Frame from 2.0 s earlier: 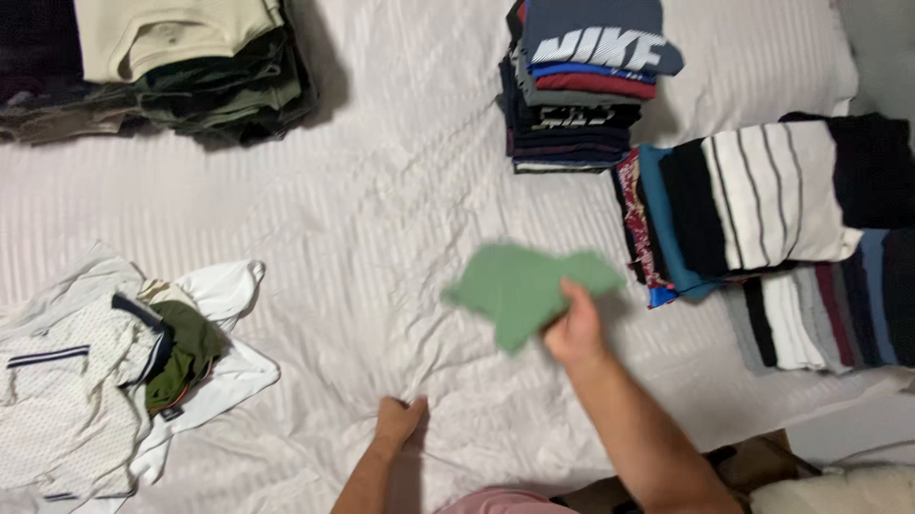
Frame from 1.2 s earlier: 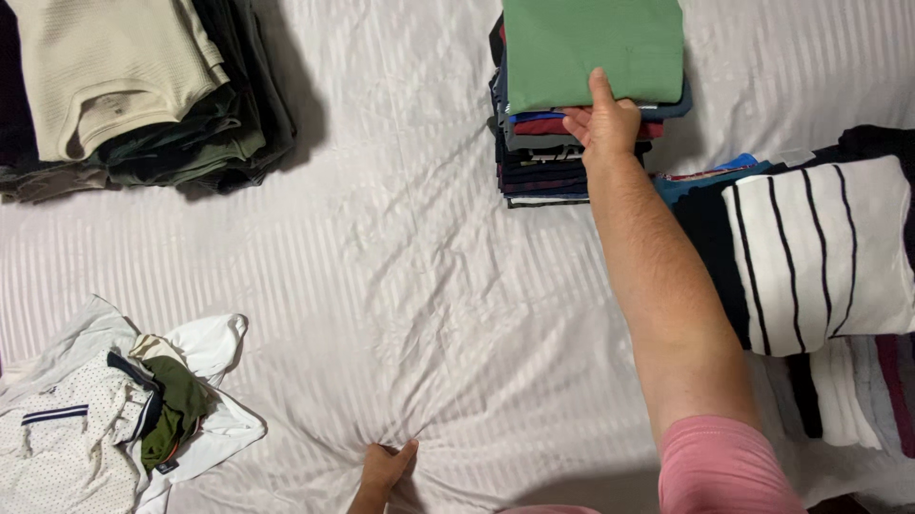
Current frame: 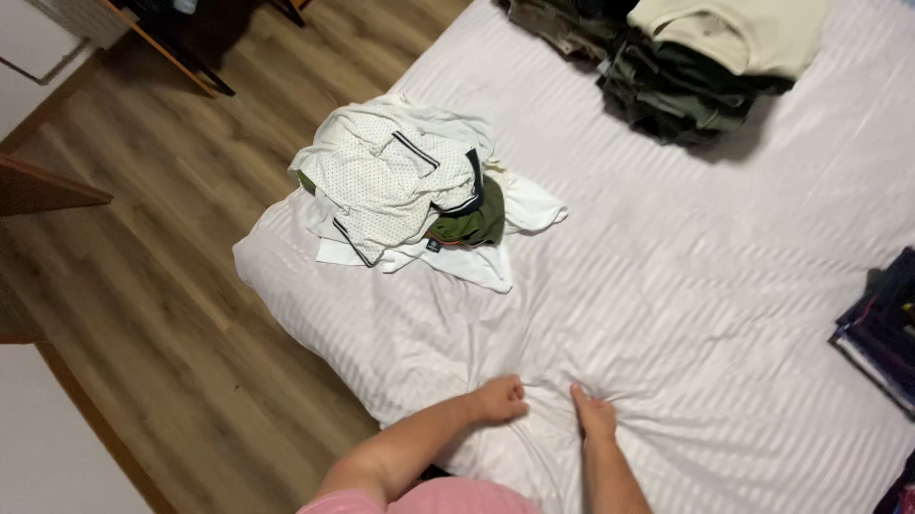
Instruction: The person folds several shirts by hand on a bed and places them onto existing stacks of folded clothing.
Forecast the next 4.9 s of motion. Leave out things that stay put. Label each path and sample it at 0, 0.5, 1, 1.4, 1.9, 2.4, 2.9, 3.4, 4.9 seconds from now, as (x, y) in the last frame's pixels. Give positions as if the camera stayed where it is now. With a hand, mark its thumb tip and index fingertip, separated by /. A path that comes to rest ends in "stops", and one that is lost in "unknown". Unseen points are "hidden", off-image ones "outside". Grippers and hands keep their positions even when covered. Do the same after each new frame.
white polka-dot polo shirt: (389, 178) (389, 178) (373, 159) (244, 153) outside outside outside outside (712, 333)
left hand: (525, 409)/(521, 399) (426, 256)/(424, 266) (391, 155)/(385, 158) (162, 159)/(161, 152) outside outside outside unknown
right hand: (571, 385)/(577, 410) (567, 379)/(580, 406) (568, 379)/(584, 407) (578, 378)/(585, 392) (551, 494)/(563, 463) outside outside outside outside

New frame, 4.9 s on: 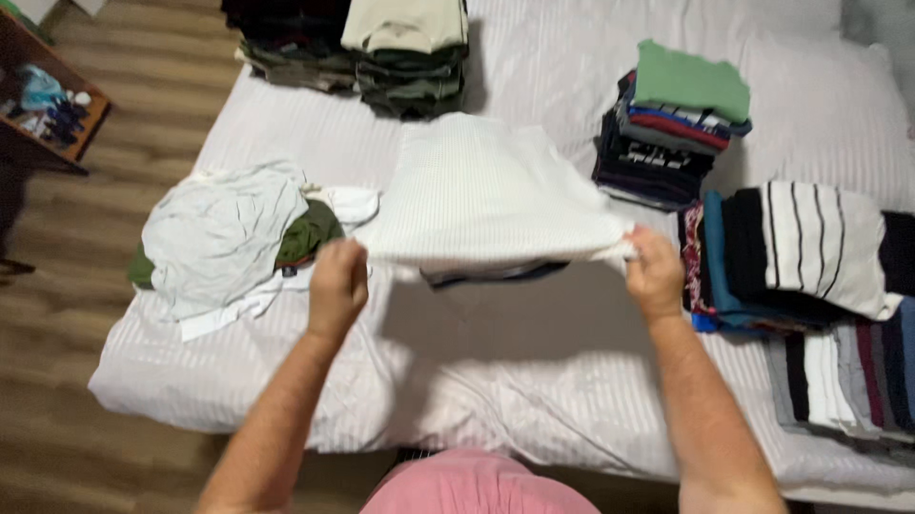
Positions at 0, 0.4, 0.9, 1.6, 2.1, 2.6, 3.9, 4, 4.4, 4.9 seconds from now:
white polka-dot polo shirt: (486, 200) (468, 291) (474, 293) (461, 260) (452, 264) (489, 270) (494, 284) (496, 283) (501, 290) (523, 284)
left hand: (360, 256)/(364, 255) (379, 420)/(381, 418) (360, 344)/(343, 344) (376, 357)/(373, 354) (437, 340)/(448, 328) (454, 405)/(439, 375) (429, 440)/(429, 422) (428, 437)/(423, 417) (475, 312)/(471, 312) (548, 215)/(536, 204)
right hand: (632, 245)/(627, 233) (567, 413)/(557, 405) (582, 358)/(607, 349) (393, 213)/(400, 220) (424, 187)/(426, 184) (516, 320)/(529, 314) (439, 386)/(450, 361) (465, 376)/(472, 353) (586, 354)/(615, 338) (580, 353)/(592, 357)

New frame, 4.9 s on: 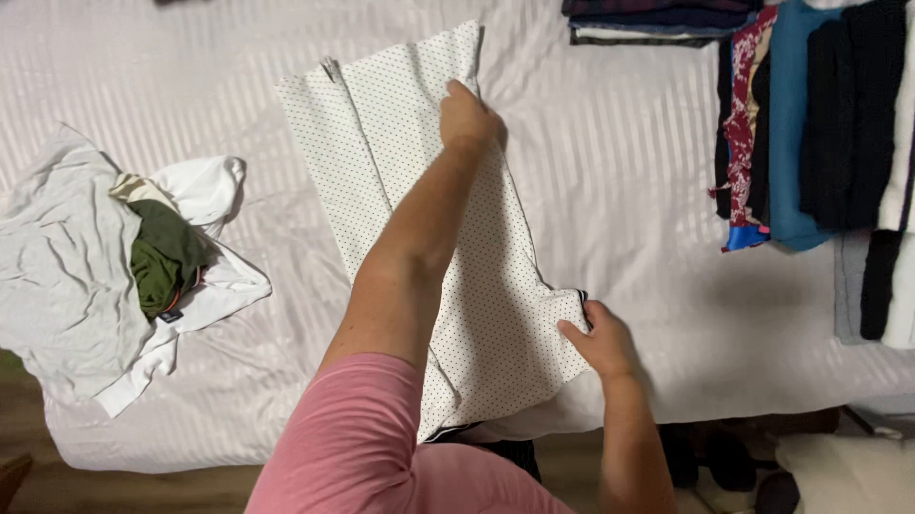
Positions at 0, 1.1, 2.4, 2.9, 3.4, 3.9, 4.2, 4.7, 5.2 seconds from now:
white polka-dot polo shirt: (465, 243) (401, 249) (406, 261) (399, 237) (376, 216) (394, 286) (400, 287) (401, 284) (409, 295)
left hand: (481, 114)/(461, 91) (364, 325)/(371, 332) (450, 401)/(440, 372) (325, 220)/(324, 215) (300, 130)/(303, 123) (324, 283)/(340, 274) (318, 196)/(326, 211) (325, 221)/(333, 238) (347, 271)/(338, 267)
right hand: (559, 322)/(578, 310) (405, 384)/(424, 333) (501, 390)/(484, 378) (443, 190)/(455, 169) (415, 99)/(440, 72) (478, 235)/(461, 225) (429, 159)/(446, 166) (441, 194)/(463, 200) (465, 250)/(479, 237)

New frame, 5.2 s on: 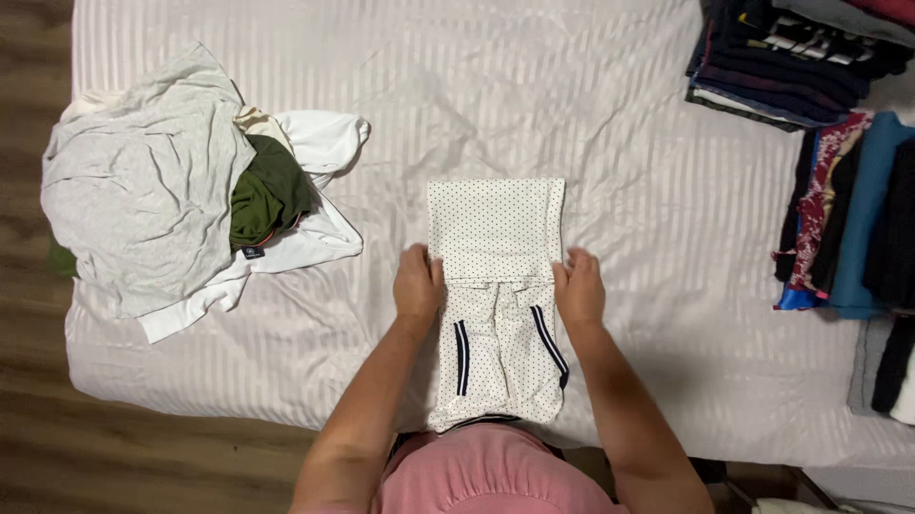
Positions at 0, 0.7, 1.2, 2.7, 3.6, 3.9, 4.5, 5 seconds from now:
white polka-dot polo shirt: (496, 293) (493, 288) (501, 234) (489, 232) (500, 264) (573, 305) outside outside
left hand: (438, 257)/(427, 251) (452, 360)/(470, 341) (448, 266)/(447, 279) (452, 258)/(436, 257) (462, 276)/(452, 265) (482, 301)/(473, 309) (489, 286)/(456, 294) (488, 286)/(463, 288)
right hand: (555, 263)/(568, 255) (552, 357)/(550, 335) (556, 245)/(572, 240) (543, 236)/(554, 225) (523, 277)/(511, 266) (584, 301)/(566, 289) outside outside

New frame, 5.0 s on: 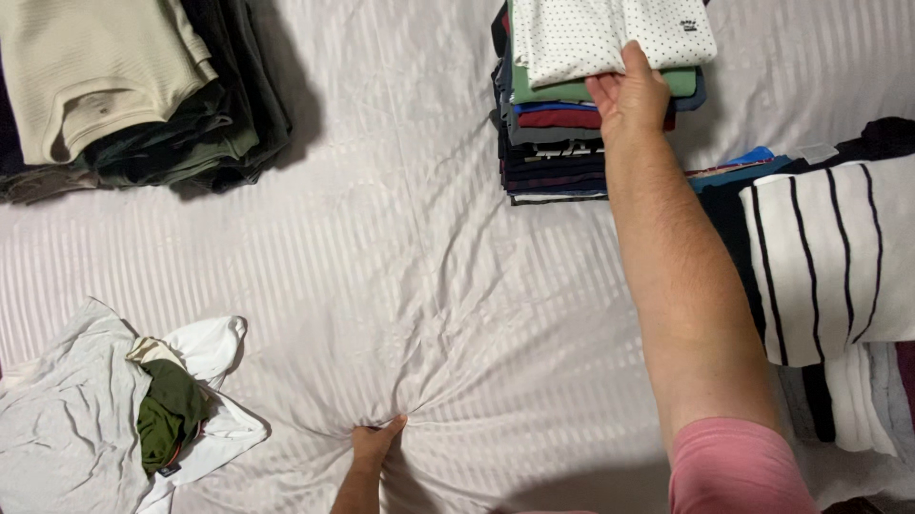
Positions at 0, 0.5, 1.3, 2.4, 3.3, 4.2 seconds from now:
white polka-dot polo shirt: (610, 34) (613, 41) hidden hidden outside outside
light grey shirt: (71, 421) (71, 421) (71, 421) outside outside outside
left hand: (406, 416)/(389, 423) (408, 416)/(378, 413) (405, 409)/(380, 416) outside unknown
right hand: (629, 42)/(626, 54) (634, 56)/(622, 65) (436, 442)/(439, 438) (425, 416)/(440, 423) outside unknown

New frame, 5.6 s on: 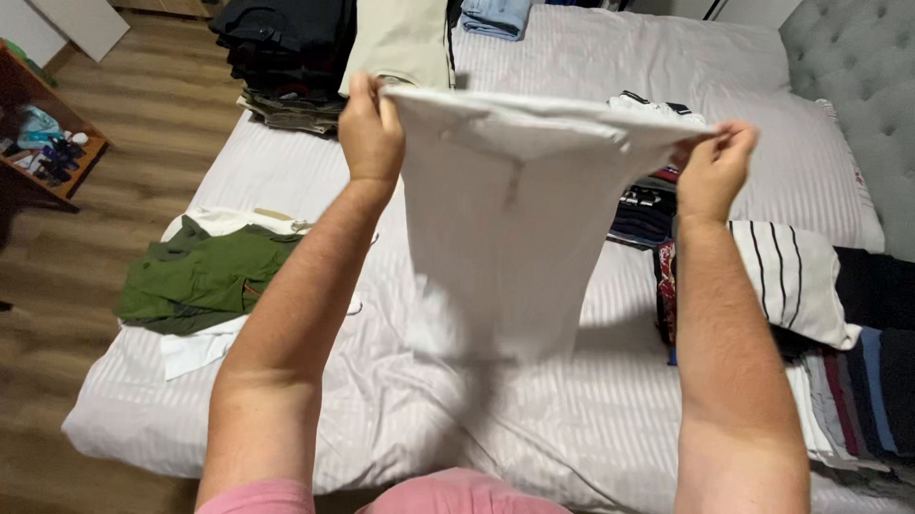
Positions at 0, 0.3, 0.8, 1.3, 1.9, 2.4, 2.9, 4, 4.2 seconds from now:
light grey shirt: (508, 221) (538, 143) (476, 271) (463, 327) (474, 331) (453, 301) (462, 300) (488, 322) (485, 317)
left hand: (382, 95)/(380, 87) (373, 98)/(377, 88) (376, 341)/(379, 335) (367, 462)/(367, 461) (367, 385)/(365, 386) (353, 390)/(348, 389) (381, 404)/(380, 390) (418, 471)/(405, 460) (415, 418)/(401, 412)
right hand: (711, 138)/(712, 132) (757, 143)/(751, 141) (602, 351)/(604, 352) (564, 470)/(566, 454) (590, 412)/(604, 409) (392, 251)/(399, 245) (409, 231)/(409, 231) (488, 420)/(497, 411) (545, 400)/(558, 388)

